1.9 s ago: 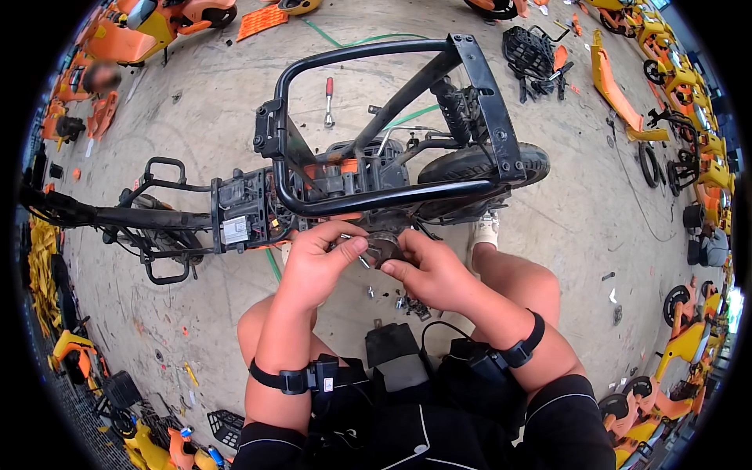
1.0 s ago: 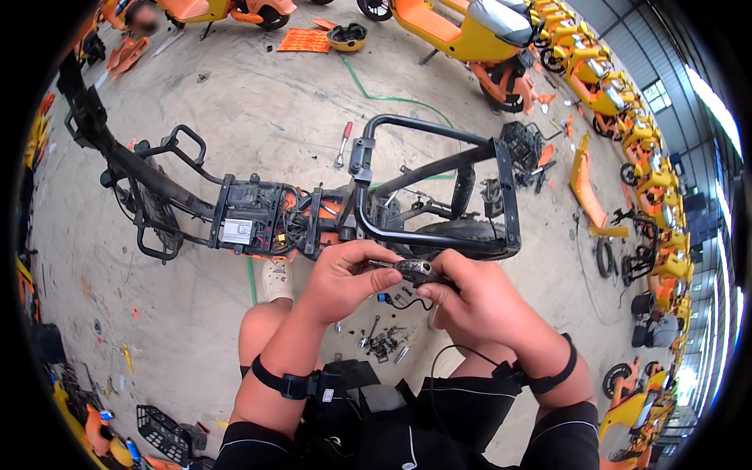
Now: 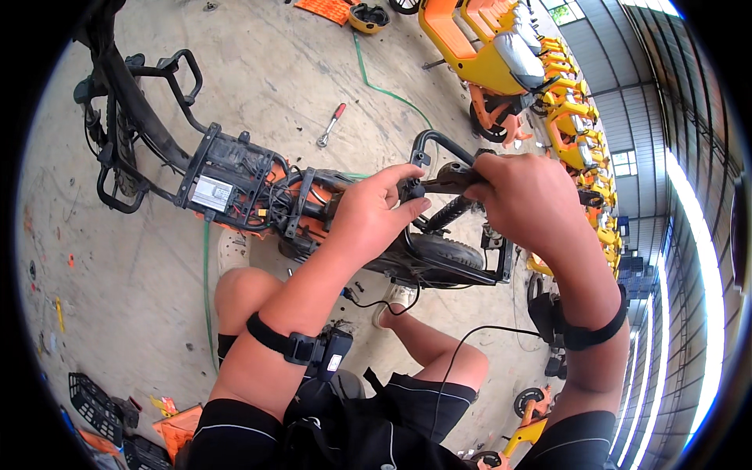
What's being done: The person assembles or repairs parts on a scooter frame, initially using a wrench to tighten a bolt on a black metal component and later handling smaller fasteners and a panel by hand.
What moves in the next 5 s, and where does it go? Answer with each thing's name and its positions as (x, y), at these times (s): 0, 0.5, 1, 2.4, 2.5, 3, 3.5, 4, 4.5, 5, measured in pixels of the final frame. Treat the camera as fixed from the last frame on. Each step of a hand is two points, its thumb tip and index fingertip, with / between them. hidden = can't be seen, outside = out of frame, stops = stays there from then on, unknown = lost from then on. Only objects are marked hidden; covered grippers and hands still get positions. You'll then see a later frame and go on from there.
black adjustable wrench: (488, 180) (488, 180) (485, 176) (480, 166) (482, 166) (482, 170) (493, 167) (496, 172) (486, 159) (480, 154)
left hand: (424, 208)/(417, 177) (426, 199)/(419, 179) (425, 193)/(419, 180) (434, 186)/(430, 168) (433, 186)/(431, 170) (433, 190)/(423, 169) (414, 203)/(402, 181) (415, 203)/(403, 185) (402, 196)/(406, 184) (396, 198)/(402, 181)
right hand: (479, 192)/(493, 188) (478, 183)/(490, 181) (492, 178)/(489, 177) (458, 181)/(480, 164) (448, 183)/(470, 165) (442, 181)/(470, 170) (439, 177)/(473, 172) (440, 176)/(473, 173) (448, 169)/(468, 160) (463, 174)/(471, 158)

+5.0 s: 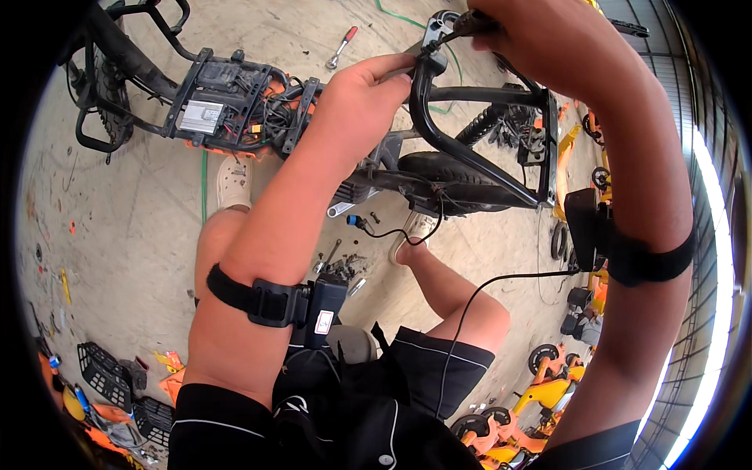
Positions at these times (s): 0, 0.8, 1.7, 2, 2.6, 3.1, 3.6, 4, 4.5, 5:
black adjustable wrench: (517, 20) (490, 22) (487, 25) (486, 26) (470, 32) (471, 11) outside outside outside outside
left hand: (408, 78)/(417, 64) (402, 75)/(415, 72) (386, 62)/(399, 58) (397, 59)/(401, 43) (441, 60)/(432, 44) (435, 62)/(436, 49) (457, 51)/(449, 50) (454, 47)/(451, 51) (460, 54)/(451, 54) (441, 69)/(430, 66)
right hand: (497, 43)/(506, 24) (523, 39)/(508, 32) (511, 40)/(507, 29) (504, 44)/(498, 28) (473, 45)/(465, 13) (464, 46)/(467, 23) (458, 41)/(458, 21) (470, 39)/(439, 4) outside/(440, 4) (423, 5)/(436, 0)

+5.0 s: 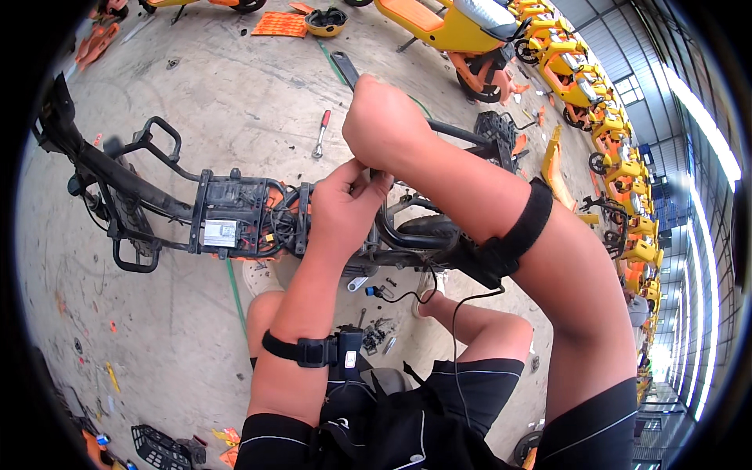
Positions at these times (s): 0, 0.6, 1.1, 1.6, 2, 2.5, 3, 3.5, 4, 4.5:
black adjustable wrench: (362, 106) (354, 106) (307, 90) (395, 140) (427, 185) (424, 249) (430, 307) (424, 312) (426, 312) (446, 283)
left hand: (391, 177)/(384, 175) (384, 173)/(385, 168) (369, 170)/(370, 169) (381, 191)/(378, 178) (375, 213)/(391, 198) (391, 239)/(404, 241) (395, 262)/(410, 277) (383, 256)/(393, 277) (387, 256)/(392, 276) (402, 231)/(418, 223)
right hand: (363, 122)/(373, 110) (360, 130)/(361, 109) (309, 112)/(306, 86) (379, 107)/(381, 120) (448, 200)/(437, 167) (439, 263)/(435, 223) (424, 295)/(412, 309) (422, 300)/(401, 305) (417, 295)/(401, 315) (440, 251)/(424, 285)

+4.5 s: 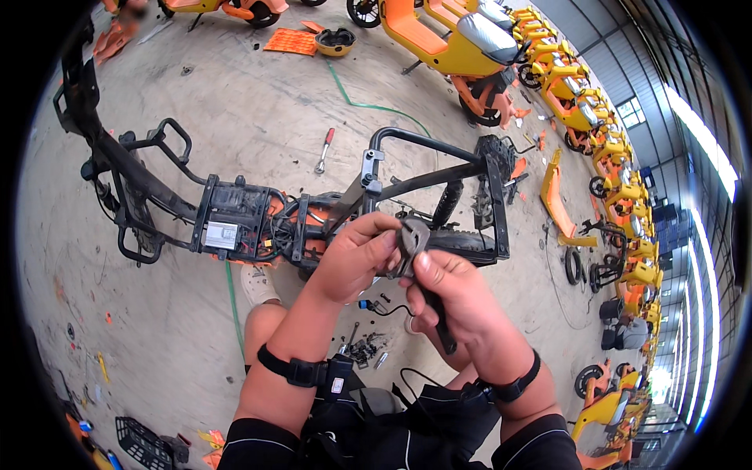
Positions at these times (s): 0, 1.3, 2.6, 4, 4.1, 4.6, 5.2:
black adjustable wrench: (427, 282) (425, 205) (427, 199) (413, 231) (408, 221) (410, 170) (421, 175)
thin metal hex key: (396, 240) (386, 174) (383, 171) stops
left hand: (387, 233)/(402, 226) (388, 181)/(382, 171) (383, 177)/(379, 174) (379, 179)/(379, 174) (381, 179)/(378, 173) (383, 178)/(379, 173) (347, 179)/(352, 174)
right hand: (421, 251)/(405, 283) (414, 175)/(411, 206) (393, 179)/(415, 171) (378, 162)/(387, 173) (380, 154)/(388, 166) (390, 175)/(395, 160) (393, 168)/(402, 163)

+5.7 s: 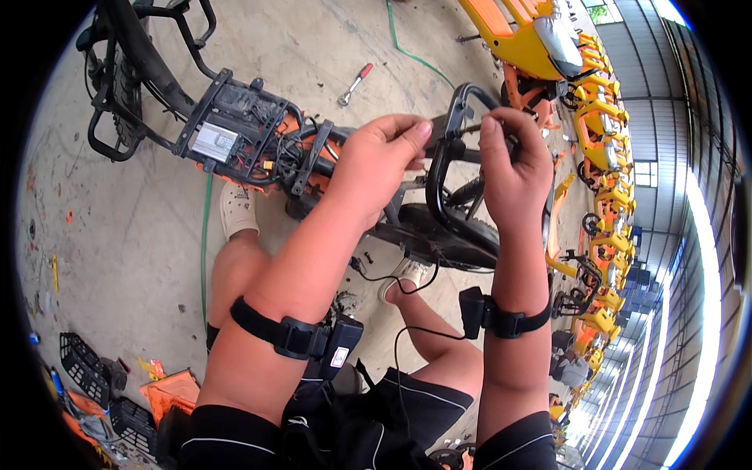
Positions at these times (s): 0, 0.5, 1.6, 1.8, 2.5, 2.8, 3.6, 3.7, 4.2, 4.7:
black adjustable wrench: (512, 147) (507, 147) (483, 179) (483, 176) (483, 173) (488, 169) (486, 162) (487, 172) (487, 177) (480, 168)
thin metal hex key: (475, 128) (487, 122) (492, 126) (494, 126) (494, 128) (500, 126) (495, 126) (494, 126) (494, 131) (491, 133)
left hand: (427, 125)/(430, 130) (433, 138)/(434, 130) (435, 152)/(441, 143) stops
right hand: (485, 125)/(487, 124) (478, 121)/(487, 116) (482, 122)/(484, 119) (487, 122)/(480, 117) (491, 125)/(489, 125) (497, 126)/(495, 128) (490, 127)/(493, 122) (485, 122)/(489, 123) (481, 127)/(492, 140) (483, 135)/(481, 125)

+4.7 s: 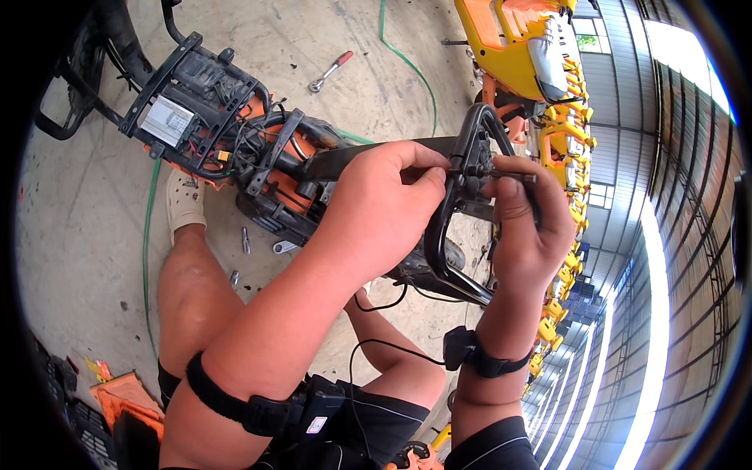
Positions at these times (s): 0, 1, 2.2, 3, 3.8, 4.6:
black adjustable wrench: (491, 213) (480, 210) hidden hidden hidden (518, 188)
thin metal hex key: (511, 175) (507, 173) (490, 170) (498, 153) (491, 164) (496, 163)
left hand: (440, 176)/(442, 171) (441, 176)/(444, 172) (439, 168)/(442, 163) (452, 162)/(452, 161) (446, 166)/(448, 152) (435, 164)/(439, 150)
right hand: (503, 177)/(501, 162) (494, 164)/(494, 164) (489, 168)/(509, 141) (519, 155)/(530, 130) (517, 158)/(528, 133) (493, 157)/(513, 133)

